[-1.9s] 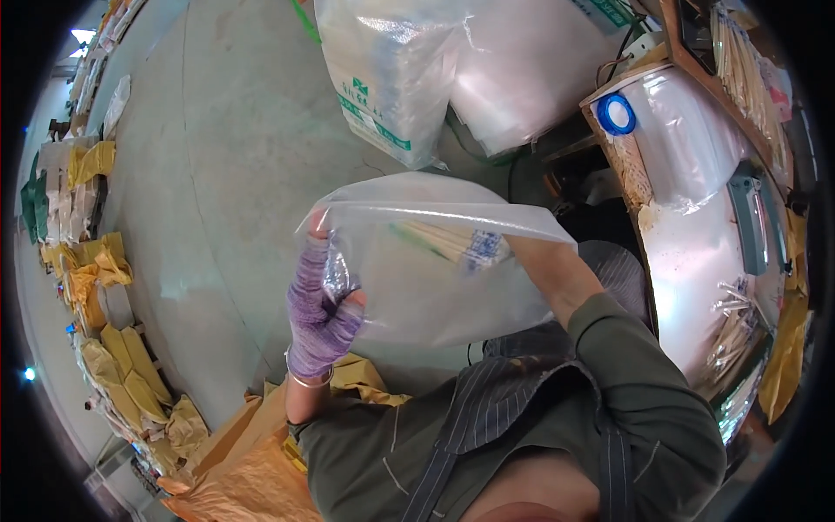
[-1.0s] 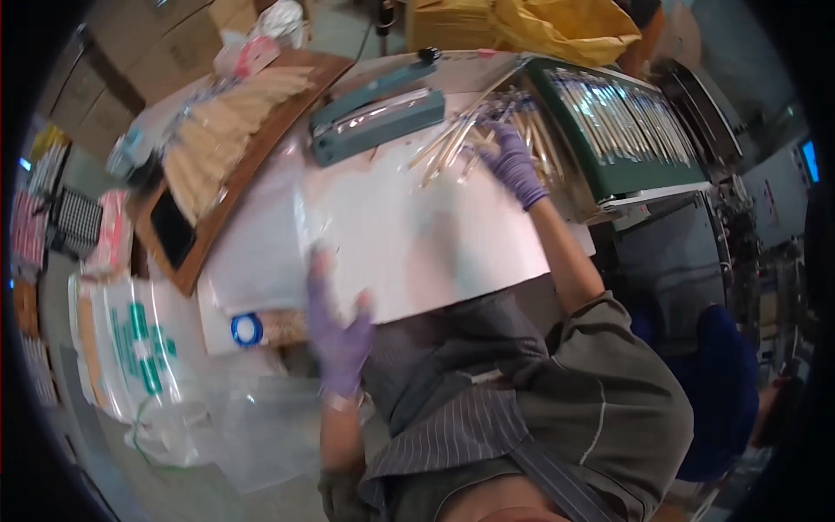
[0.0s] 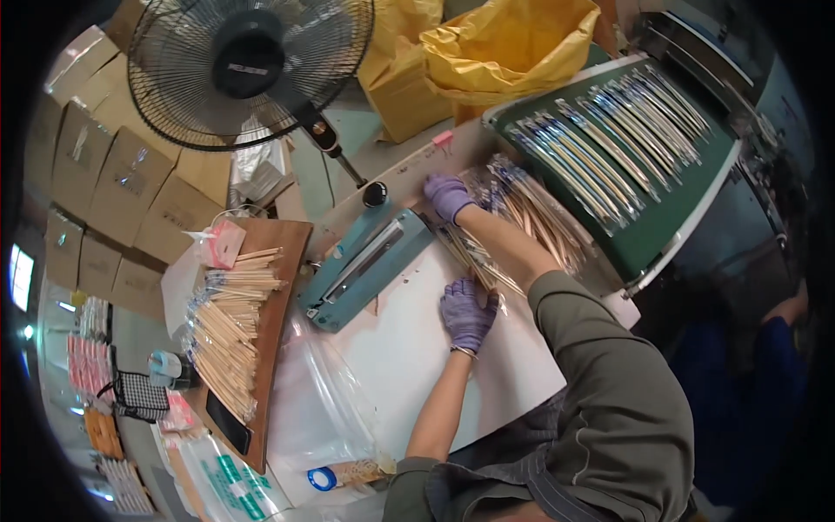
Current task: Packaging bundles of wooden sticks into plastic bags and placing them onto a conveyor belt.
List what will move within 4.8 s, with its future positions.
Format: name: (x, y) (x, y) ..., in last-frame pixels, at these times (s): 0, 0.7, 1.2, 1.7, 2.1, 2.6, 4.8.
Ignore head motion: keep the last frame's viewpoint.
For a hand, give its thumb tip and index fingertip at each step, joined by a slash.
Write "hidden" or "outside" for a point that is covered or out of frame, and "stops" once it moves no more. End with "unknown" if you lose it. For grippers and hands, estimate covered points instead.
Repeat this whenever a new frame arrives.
bundle of wrapped chopsticks: (502, 235) (490, 258) (495, 250) (487, 271) (487, 290) (547, 439) (442, 507)
left hand: (495, 289)/(470, 270) (447, 254)/(425, 249) (467, 269)/(427, 255) (437, 246)/(428, 242) (446, 241)/(445, 237) (472, 430)/(478, 408) (318, 432)/(310, 432)
right hand: (434, 186)/(433, 184) (444, 251)/(443, 211) (623, 118)/(629, 117) (477, 203)/(489, 205) (468, 214)/(477, 196) (521, 412)/(500, 392) (414, 431)/(414, 434)

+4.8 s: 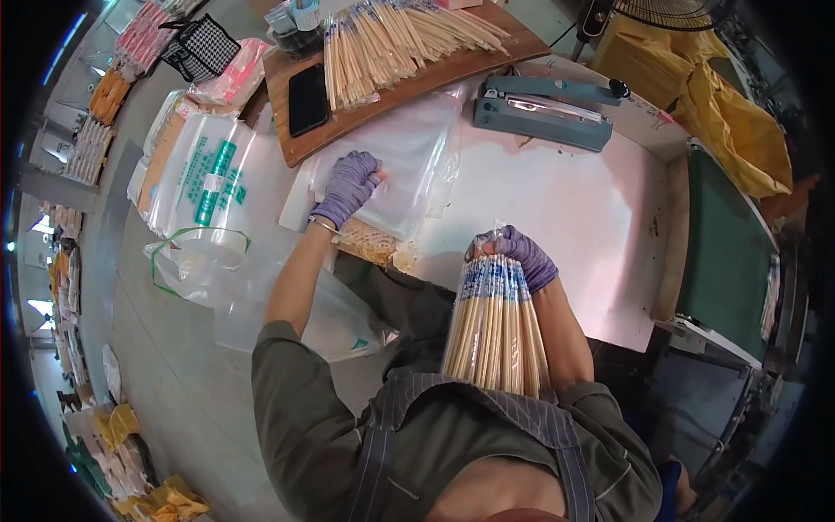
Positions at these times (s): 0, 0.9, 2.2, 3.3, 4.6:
bundle of wrapped chopsticks: (496, 324) (459, 317) (496, 274) (498, 306) (582, 203)
small clear plastic bag: (391, 163) (437, 176) (527, 190) (512, 267) (583, 195)
left hand: (387, 177)/(380, 171) (436, 259)/(450, 257) (468, 284)/(468, 262) (477, 300)/(471, 289) (561, 157)/(552, 158)
right hand: (492, 247)/(482, 252) (445, 243)/(442, 246) (558, 209)/(553, 198) (528, 312)/(530, 312) (585, 219)/(617, 184)

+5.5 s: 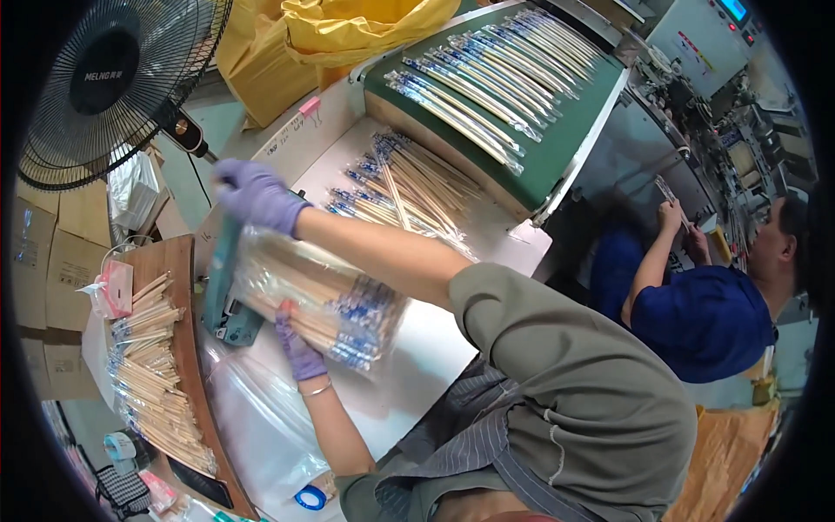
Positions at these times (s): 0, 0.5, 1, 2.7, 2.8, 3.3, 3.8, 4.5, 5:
large clear plastic bag: outside outside outside outside outside (380, 518) stops
bundle of wrapped chopsticks: (320, 298) (331, 317) (334, 347) hidden hidden hidden hidden hidden hidden
small clear plastic bag: (313, 295) (327, 314) (323, 343) hidden hidden hidden hidden hidden hidden
teal heat sealer lever: (222, 254) (243, 266) (221, 259) stops
bundle of wrapped chopsticks: (404, 189) (404, 189) (404, 189) (404, 189) (404, 189) (404, 189) (404, 189) (374, 233) (366, 273)
left hand: (286, 305)/(294, 293) (321, 336)/(305, 324) (312, 377)/(282, 358) outside outside outside (379, 250)/(347, 237) (338, 218)/(335, 213) (317, 268)/(325, 260)
right hand: (212, 193)/(212, 187) (262, 186)/(259, 179) (337, 306)/(326, 293) outside outside (364, 484)/(354, 478) (447, 286)/(447, 287) (367, 159)/(370, 157) (348, 259)/(337, 236)

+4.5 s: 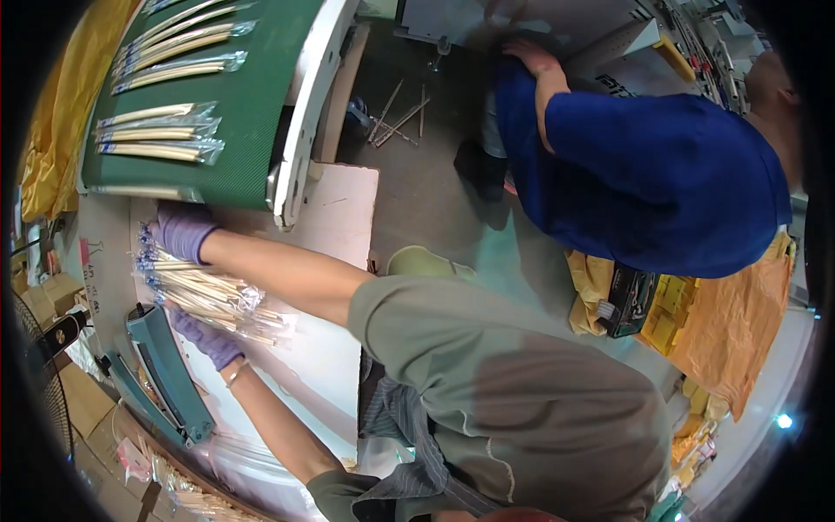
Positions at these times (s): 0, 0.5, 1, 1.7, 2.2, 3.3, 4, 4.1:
bundle of wrapped chopsticks: (209, 287) (215, 349) (194, 397) (388, 443) (379, 453) (392, 466) (277, 437) (272, 438)
small clear plastic bag: hidden hidden hidden hidden (286, 479) (290, 485) (269, 428) (265, 428)
left hand: (178, 297)/(180, 282) (190, 362)/(196, 340) (202, 399)/(191, 405) (364, 449)/(354, 403) (293, 478)/(289, 480) (349, 454)/(312, 465) (326, 432)/(304, 412) (323, 433)/(298, 416)
right hand: (150, 238)/(160, 219) (187, 367)/(177, 335) (211, 466)/(153, 435) (312, 459)/(312, 458) (311, 439)/(320, 433) (325, 457)/(321, 451) (194, 263)/(178, 231) (149, 183)/(142, 146)

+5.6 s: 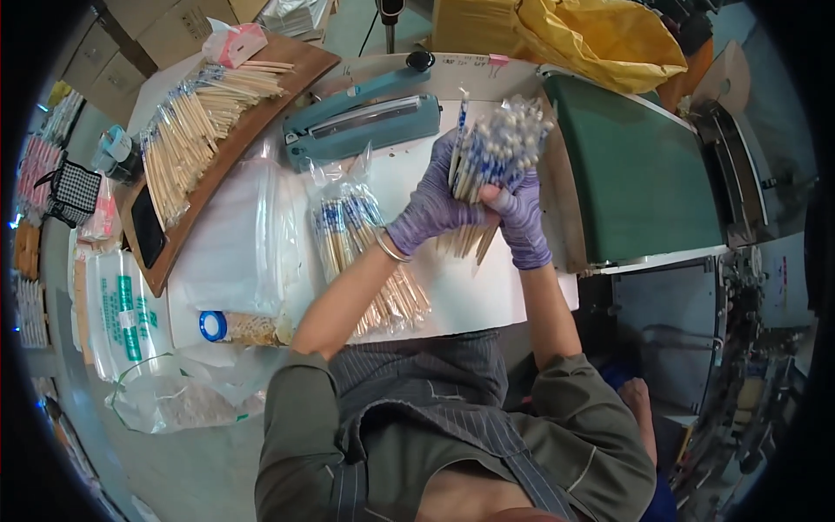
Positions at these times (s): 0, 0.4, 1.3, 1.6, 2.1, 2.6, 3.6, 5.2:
bundle of wrapped chopsticks: (365, 261) (365, 261) (349, 256) (357, 256) (409, 289) (395, 344) (365, 213) (359, 282)
small clear plastic bag: (363, 248) (363, 248) (351, 243) (360, 245) (412, 283) (401, 329) (373, 193) (365, 266)
bundle of wrapped chopsticks: (489, 170) (463, 239) (429, 351) (429, 356) (421, 350) (421, 318) (395, 219) (398, 258)
left hand: (498, 213)/(476, 143) (480, 283)/(491, 242) (361, 283)/(357, 274) (404, 272)/(397, 275) (410, 337)/(403, 334) (338, 312)/(331, 287) (401, 233)/(387, 177) (223, 382)/(210, 375)
right hand: (483, 193)/(503, 132) (454, 260)/(470, 182) (416, 276)/(412, 282) (411, 282)/(407, 275) (430, 325)/(442, 325) (494, 299)/(501, 298) (379, 101)/(384, 87) (407, 275)/(394, 267)

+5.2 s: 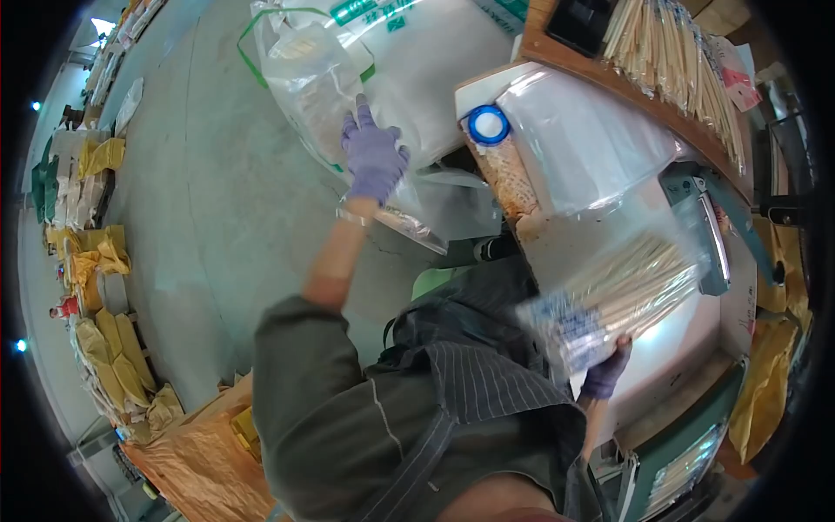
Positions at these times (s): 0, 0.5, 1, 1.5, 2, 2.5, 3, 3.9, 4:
large clear plastic bag: (431, 209) (338, 210) (349, 273) (336, 183) (360, 171) (415, 128) (443, 182) hidden hidden
bundle of wrapped chopsticks: (613, 300) (377, 219) (387, 273) hidden hidden hidden hidden hidden hidden
small clear plastic bag: (620, 294) (377, 219) (387, 273) hidden hidden hidden hidden hidden hidden
bundle of wrapped chopsticks: (617, 307) (380, 222) (390, 275) hidden hidden hidden hidden hidden hidden
single wrapped chopstick pair: hidden hidden hidden hidden hidden hidden hidden (700, 448) (636, 464)
left hand: (398, 153)/(394, 131) (306, 215)/(312, 169) (275, 310)/(265, 258) (235, 171)/(241, 129) (361, 214)/(382, 200) (547, 274)/(558, 280) (453, 172)/(476, 164) (685, 58)/(686, 43) (668, 51)/(668, 34)
right hand: (622, 334)/(611, 307) (406, 239)/(409, 206) (390, 230)/(392, 219) (469, 224)/(467, 198) (464, 229)/(461, 219) (417, 226)/(437, 214) (568, 202)/(586, 203) (664, 471)/(670, 469) (605, 508)/(604, 505)

